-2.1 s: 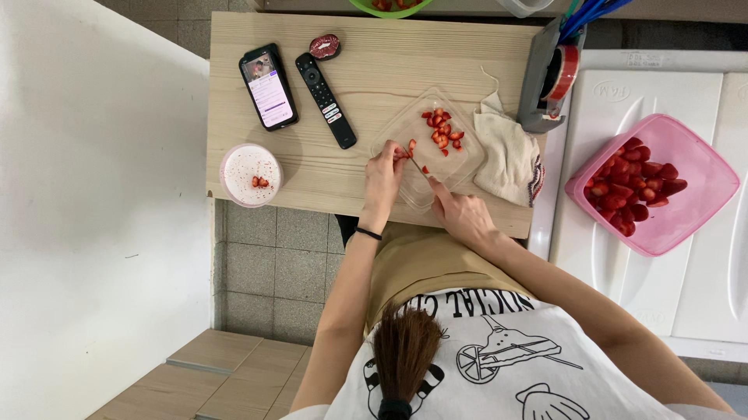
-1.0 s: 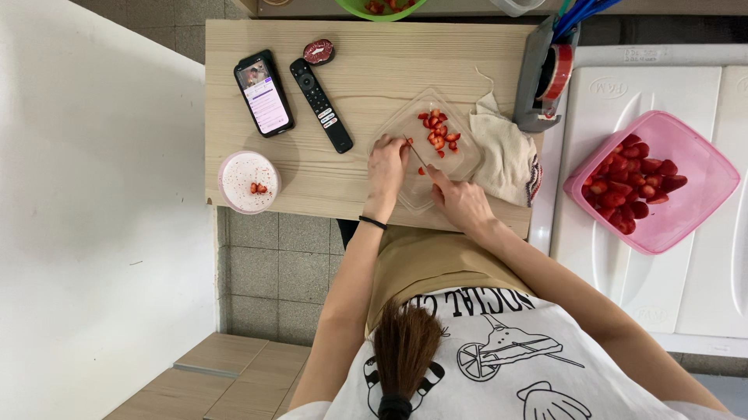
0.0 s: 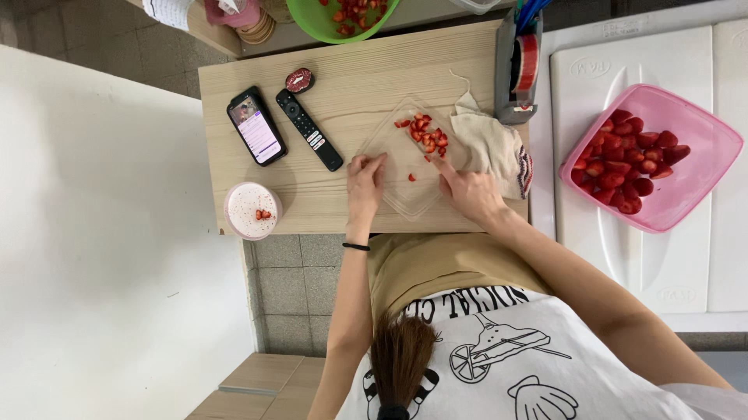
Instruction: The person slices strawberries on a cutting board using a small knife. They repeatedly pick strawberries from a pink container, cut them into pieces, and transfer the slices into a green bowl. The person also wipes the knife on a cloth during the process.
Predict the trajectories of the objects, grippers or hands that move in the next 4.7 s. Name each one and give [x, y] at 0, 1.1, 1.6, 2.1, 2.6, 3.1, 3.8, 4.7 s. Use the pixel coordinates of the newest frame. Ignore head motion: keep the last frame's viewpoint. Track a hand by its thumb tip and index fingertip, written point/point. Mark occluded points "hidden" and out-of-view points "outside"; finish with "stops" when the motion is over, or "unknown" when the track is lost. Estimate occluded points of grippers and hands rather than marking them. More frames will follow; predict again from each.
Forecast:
small knife with orange handle: [432, 157] hidden hidden [470, 178] [426, 173] [419, 179] [414, 180] [421, 187]
strawberry: hidden hidden hidden [422, 156] [403, 170] [404, 169] [400, 168] [398, 169]
left hand: [380, 166]/[384, 157] [586, 167]/[603, 161] [591, 180]/[613, 166] [439, 161]/[427, 147] [409, 175]/[401, 162] [405, 173]/[399, 165] [403, 174]/[396, 163] [399, 176]/[396, 167]
right hand: [444, 181]/[436, 166] [474, 198]/[485, 202] [483, 199]/[491, 196] [483, 197]/[473, 178] [445, 194]/[432, 180] [436, 202]/[428, 189] [433, 202]/[423, 187] [438, 208]/[430, 195]

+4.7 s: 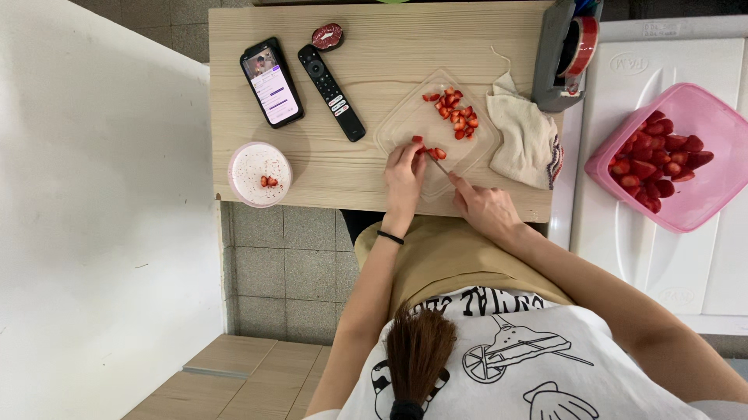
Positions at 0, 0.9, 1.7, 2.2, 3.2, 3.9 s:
small knife with orange handle: [444, 170] [447, 167] [440, 170] [457, 182] [451, 176] [440, 174]
left hand: [423, 156]/[422, 146] [424, 159]/[419, 154] [420, 162]/[417, 153] [426, 169]/[433, 164] [429, 162]/[429, 161] [423, 163]/[425, 161]
right hand: [460, 194]/[453, 180] [466, 194]/[457, 179] [461, 196]/[449, 178] [479, 204]/[469, 191] [468, 203]/[459, 186] [457, 202]/[448, 185]

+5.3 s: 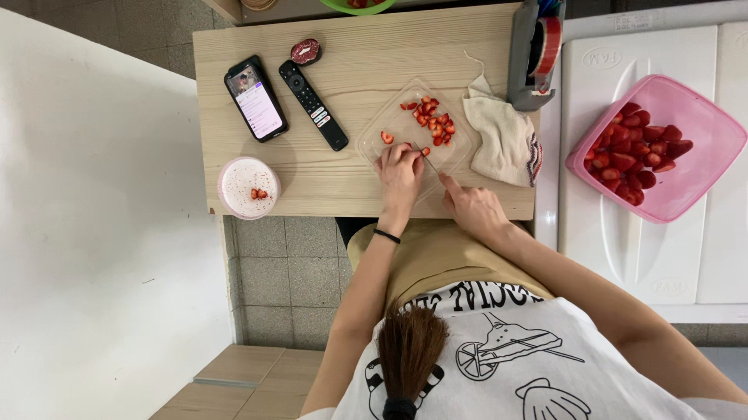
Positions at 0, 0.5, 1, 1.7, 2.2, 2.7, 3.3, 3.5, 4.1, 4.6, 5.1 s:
small knife with orange handle: [436, 170] [438, 172] [445, 167] [432, 157] [421, 161] [418, 163] [430, 158] [443, 152] [699, 143] outside [735, 176]
left hand: [422, 159]/[421, 157] [422, 160]/[420, 156] [416, 151]/[415, 146] [394, 150]/[392, 147] [403, 154]/[401, 150] [404, 153]/[400, 151] [396, 157]/[394, 153] [397, 158]/[392, 150] [478, 126]/[483, 118] [610, 154]/[626, 156] [594, 186]/[610, 184]
right hand: [451, 196]/[444, 182] [453, 197]/[447, 183] [459, 195]/[448, 175] [450, 182]/[438, 163] [437, 184]/[427, 166] [434, 186]/[425, 168] [447, 182]/[438, 167] [460, 176]/[453, 160] [689, 166]/[704, 169] outside/[739, 200] [730, 180]/[723, 196]

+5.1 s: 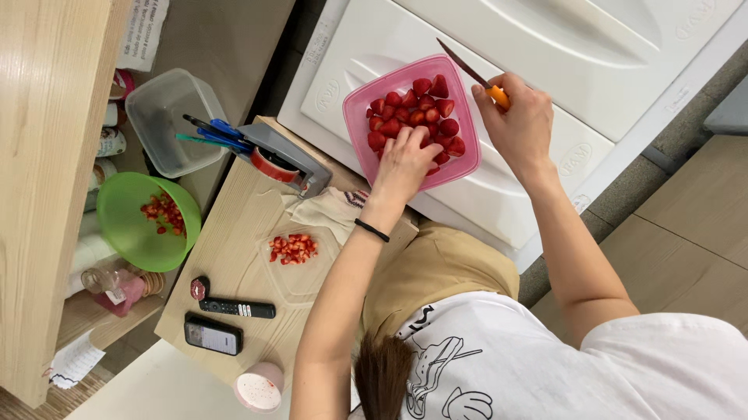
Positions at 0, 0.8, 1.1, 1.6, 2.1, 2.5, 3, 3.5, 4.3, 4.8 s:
small knife with orange handle: [479, 79] [475, 78] [467, 76] [467, 92] [468, 86] [329, 246] [316, 269] [325, 268] [322, 273] [310, 275]
strawberry: hidden hidden hidden hidden [380, 148] [296, 280] stops
left hand: [428, 162]/[435, 150] [400, 168]/[407, 164] [420, 123]/[413, 99] [433, 97]/[418, 88] [391, 151]/[372, 137] [306, 277]/[288, 278] [302, 277]/[290, 278] stops
right hand: [479, 87]/[492, 98] [475, 86]/[489, 93] [467, 88]/[474, 83] [464, 105]/[463, 109] [461, 99]/[465, 95] [342, 247]/[334, 237] [332, 270]/[338, 262] [337, 273]/[348, 263] [330, 279]/[346, 268] [320, 283]/[336, 273]

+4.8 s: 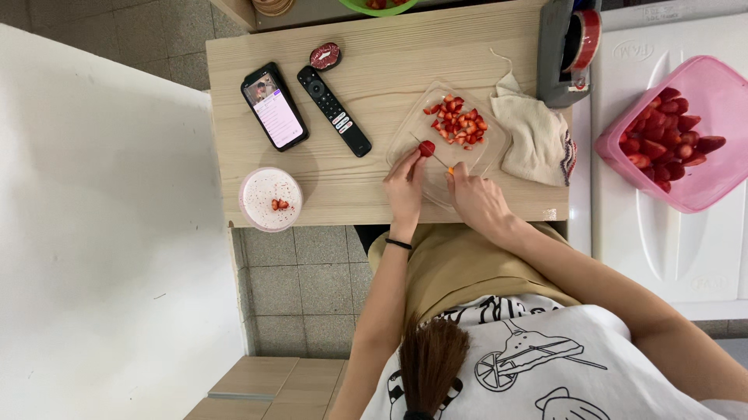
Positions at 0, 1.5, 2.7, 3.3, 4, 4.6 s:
small knife with orange handle: [442, 162] [472, 160] [442, 177] [446, 179] [445, 182] [449, 174]
strawberry: [427, 148] [438, 145] [422, 163] stops
left hand: [424, 158]/[421, 150] [444, 155]/[438, 141] [425, 173]/[421, 167] [425, 170]/[423, 166] [424, 170]/[423, 168] [427, 173]/[421, 162]
right hand: [448, 176]/[461, 184] [479, 174]/[489, 183] [452, 190]/[462, 194] [455, 191]/[467, 197] [454, 193]/[468, 199] [459, 187]/[467, 194]

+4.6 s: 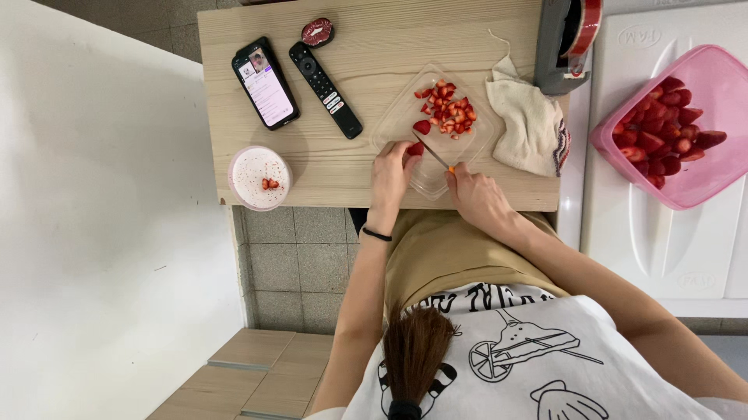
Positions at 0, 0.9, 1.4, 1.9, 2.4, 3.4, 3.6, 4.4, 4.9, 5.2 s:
small knife with orange handle: [441, 160] [434, 161] [429, 163] [449, 180] [436, 170] [444, 155] [443, 155] [439, 160] [438, 159] [456, 170]
left hand: [420, 158]/[414, 146] [419, 156]/[411, 145] [417, 155]/[414, 147] [421, 136]/[416, 124] [402, 134]/[398, 126] [425, 149]/[418, 139] stops
right hand: [450, 174]/[459, 181] [444, 176]/[455, 184] [438, 174]/[449, 179] [463, 195]/[474, 197] [449, 183]/[461, 188] [454, 166]/[463, 176] [450, 168]/[463, 178] [447, 171]/[461, 178] [446, 168]/[458, 173] [467, 183]/[480, 189]

